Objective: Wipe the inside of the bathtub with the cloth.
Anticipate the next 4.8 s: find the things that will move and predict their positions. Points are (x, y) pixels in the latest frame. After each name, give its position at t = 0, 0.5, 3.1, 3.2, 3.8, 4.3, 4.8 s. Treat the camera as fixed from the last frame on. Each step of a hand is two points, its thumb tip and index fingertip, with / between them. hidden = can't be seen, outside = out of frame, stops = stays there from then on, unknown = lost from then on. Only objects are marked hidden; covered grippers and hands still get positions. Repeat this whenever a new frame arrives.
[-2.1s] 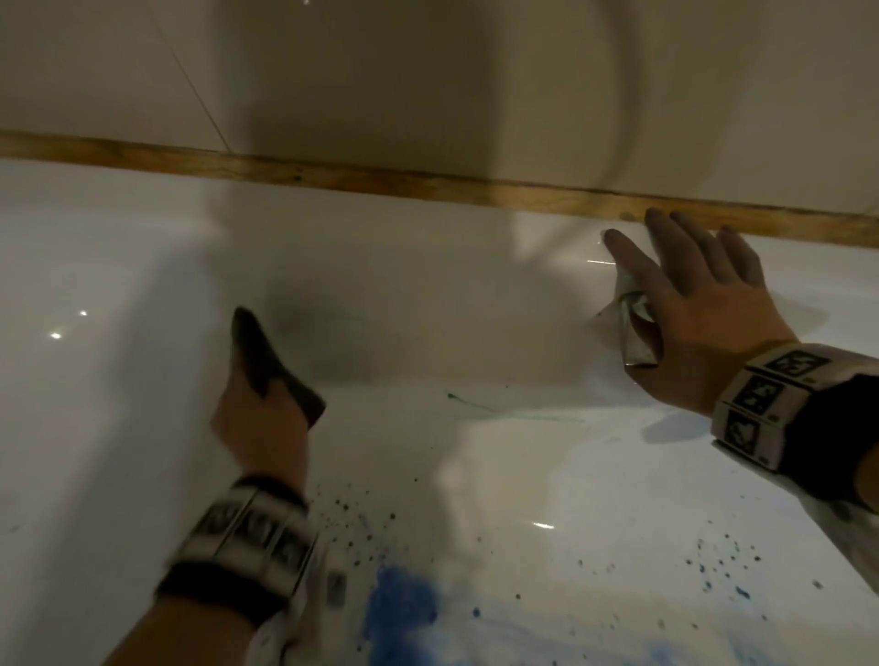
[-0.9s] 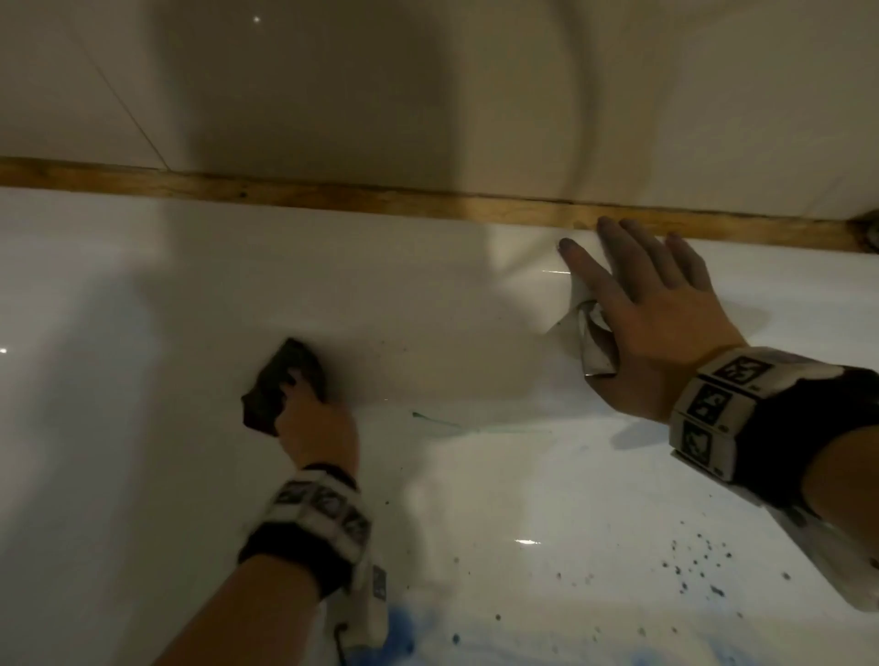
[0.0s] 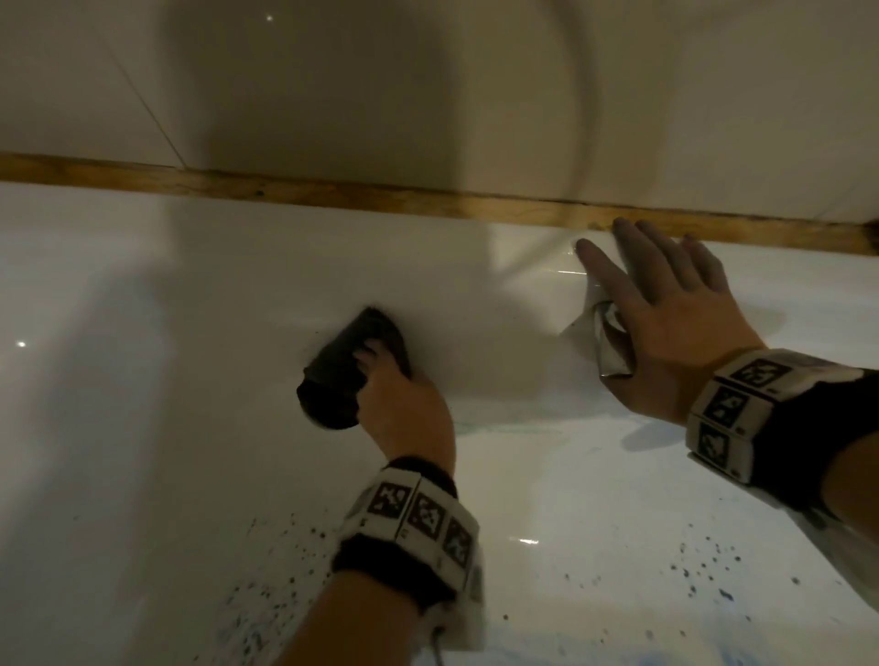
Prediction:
dark cleaning cloth: (349, 368) (460, 359) hidden (230, 367) (357, 377) (421, 393) (472, 374)
left hand: (388, 363)/(357, 339) (445, 383)/(427, 327) unknown

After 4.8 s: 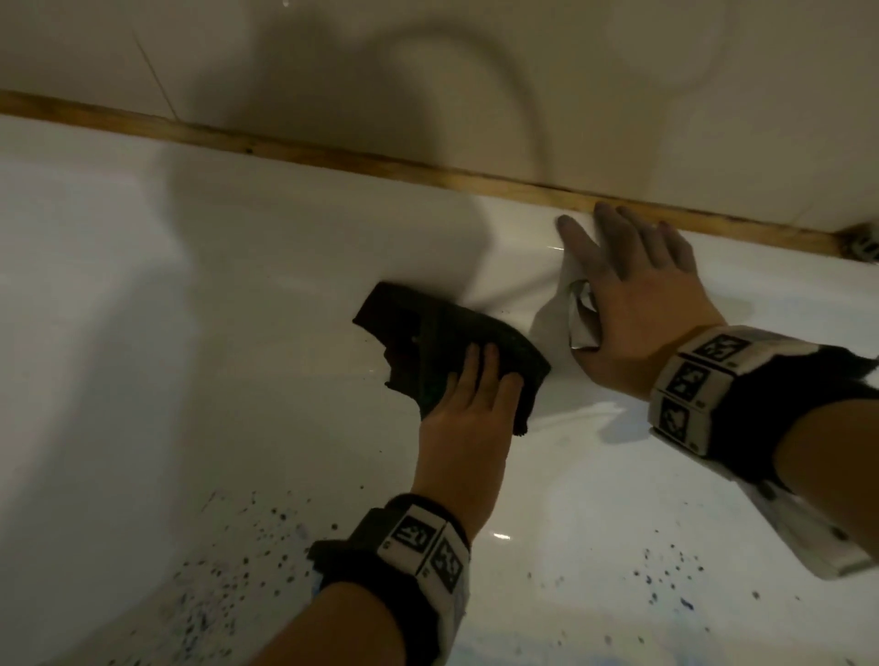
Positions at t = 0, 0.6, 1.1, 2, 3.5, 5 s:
dark cleaning cloth: (448, 350) (459, 334) (583, 404) outside outside outside
left hand: (503, 462)/(508, 402) (526, 413)/(526, 364) (604, 442)/(631, 435) outside outside (667, 436)/(746, 371)
right hand: (576, 323)/(569, 227) (557, 333)/(566, 211) (740, 538)/(741, 451) outside outside outside

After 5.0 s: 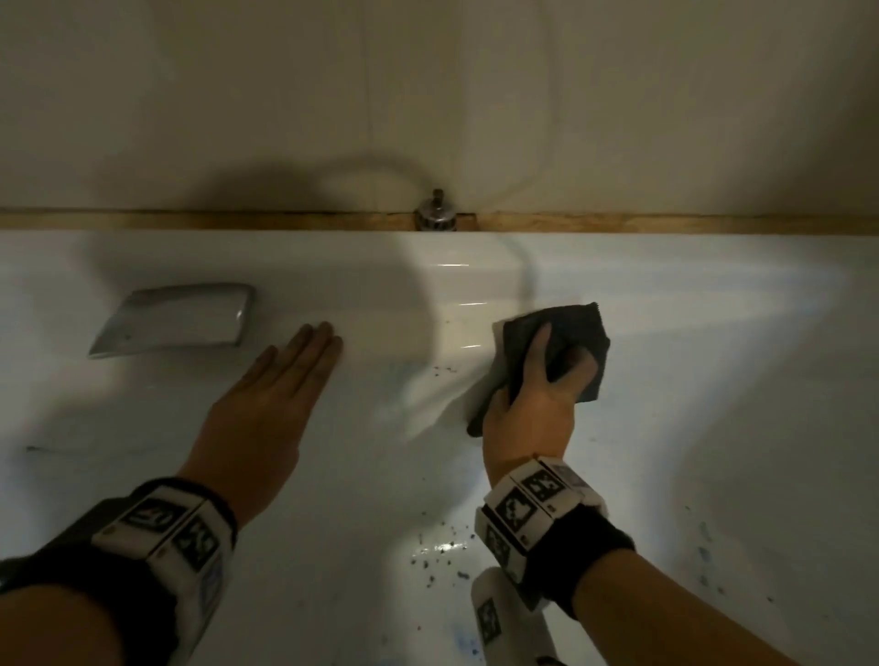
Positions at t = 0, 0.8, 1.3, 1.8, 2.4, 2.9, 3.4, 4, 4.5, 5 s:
dark cleaning cloth: (549, 356) (341, 491) (335, 399) (137, 456) (14, 473) (24, 469) outside outside outside outside
left hand: (257, 424)/(323, 345) (279, 403)/(333, 340) outside outside outside outside outside outside outside outside
right hand: (507, 381)/(545, 318) (338, 492)/(327, 471) (301, 418)/(342, 358) (100, 528)/(107, 474) (16, 466)/(33, 418) outside outside outside outside outside

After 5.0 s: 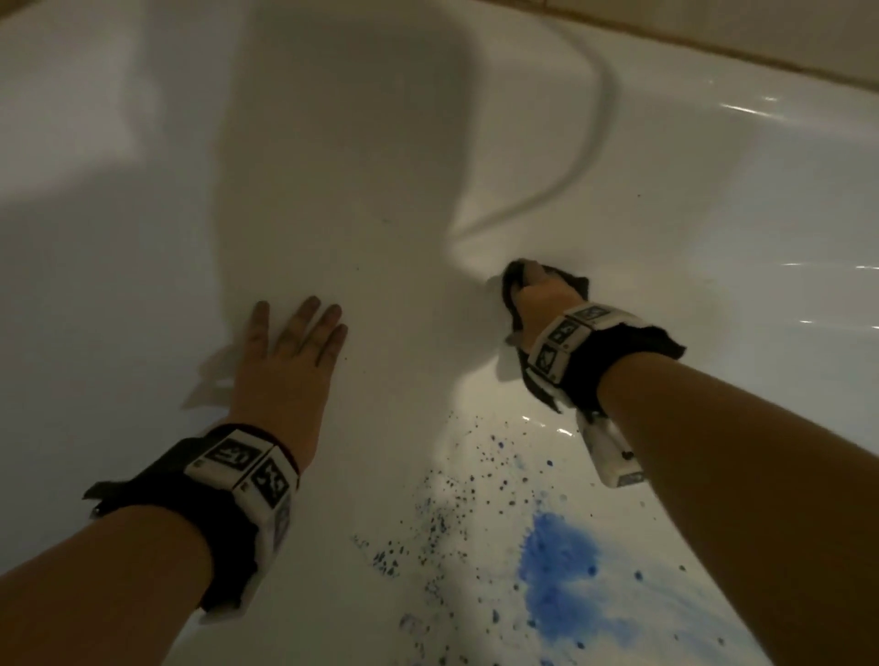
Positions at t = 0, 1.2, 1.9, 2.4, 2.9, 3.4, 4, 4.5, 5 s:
dark cleaning cloth: (538, 302) (438, 263) (499, 440) (773, 300) (667, 297) (454, 448) (482, 478) (501, 500) (501, 467)
left hand: (305, 415)/(339, 316) (313, 412)/(321, 304) (314, 393)/(326, 314) (335, 383)/(351, 313) (337, 382)/(366, 321) (422, 448)/(404, 338) (435, 466)/(445, 455) (454, 429)/(466, 440) (467, 442)/(448, 442)
right hand: (513, 299)/(524, 282) (406, 290)/(396, 230) (525, 383)/(514, 395) (736, 300)/(756, 251) (598, 322)/(597, 273) (462, 425)/(452, 370) (498, 469)/(490, 447) (517, 453)/(509, 456) (507, 480)/(511, 439)

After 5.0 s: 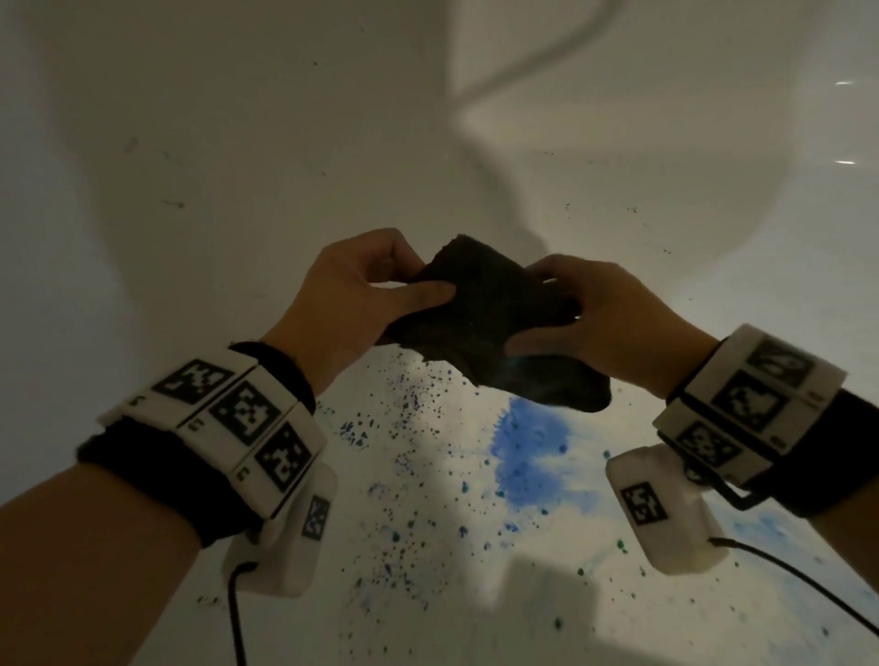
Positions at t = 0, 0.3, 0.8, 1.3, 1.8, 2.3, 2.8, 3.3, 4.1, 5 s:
dark cleaning cloth: (492, 321) (489, 345) (488, 337) (482, 324) (455, 317) (235, 85) (376, 367) (333, 322) (354, 629) (346, 565)
left hand: (454, 288)/(431, 285) (462, 400)/(473, 338) (464, 352)/(443, 341) (428, 318)/(438, 306) (305, 240)/(325, 221) (110, 214)/outside (207, 303)/(247, 149) (248, 313)/(297, 204) (14, 523)/(167, 329) (224, 402)/(306, 274)
right hand: (498, 338)/(505, 296) (495, 339)/(493, 326) (526, 324)/(503, 293) (516, 297)/(505, 263) (463, 304)/(453, 274) (236, 158)/(196, 29) (367, 385)/(355, 348) (340, 388)/(323, 301) (355, 629)/(307, 585) (357, 575)/(326, 554)

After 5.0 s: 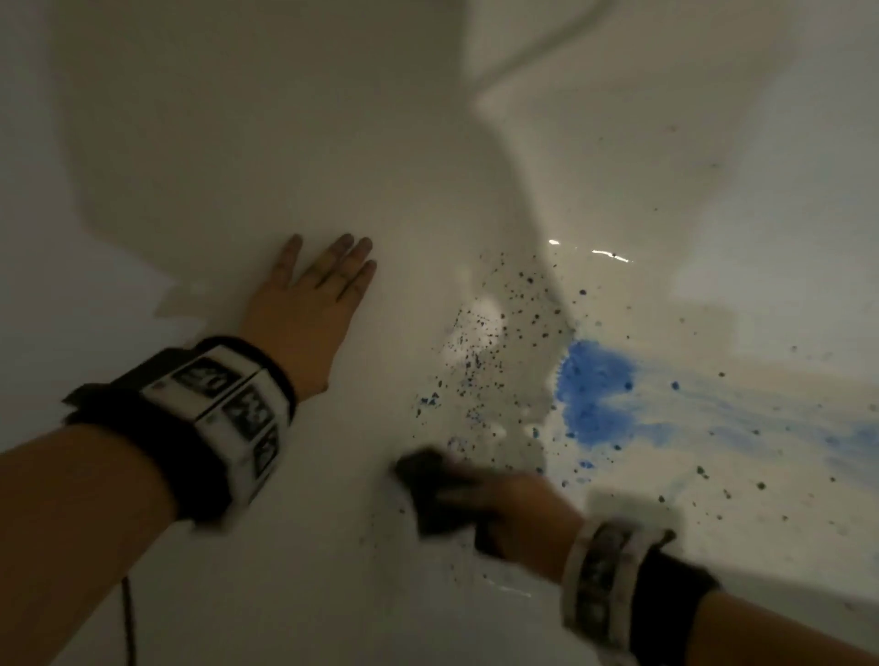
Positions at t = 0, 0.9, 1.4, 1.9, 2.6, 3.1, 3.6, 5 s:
dark cleaning cloth: (442, 496) (463, 366) (533, 301) (407, 513) (375, 511) (370, 562) (399, 437) (466, 630)
left hand: (321, 374)/(366, 254) (400, 366)/(415, 244) (403, 367)/(419, 247) (371, 380)/(418, 266) (315, 452)/(394, 319) (325, 465)/(401, 320) (324, 459)/(404, 320) (328, 467)/(410, 325)
right hand: (453, 502)/(424, 488) (461, 391)/(445, 354) (533, 293)/(541, 272) (420, 527)/(397, 488) (385, 496)/(383, 480) (378, 546)/(376, 521) (413, 408)/(413, 402) (484, 622)/(468, 592)

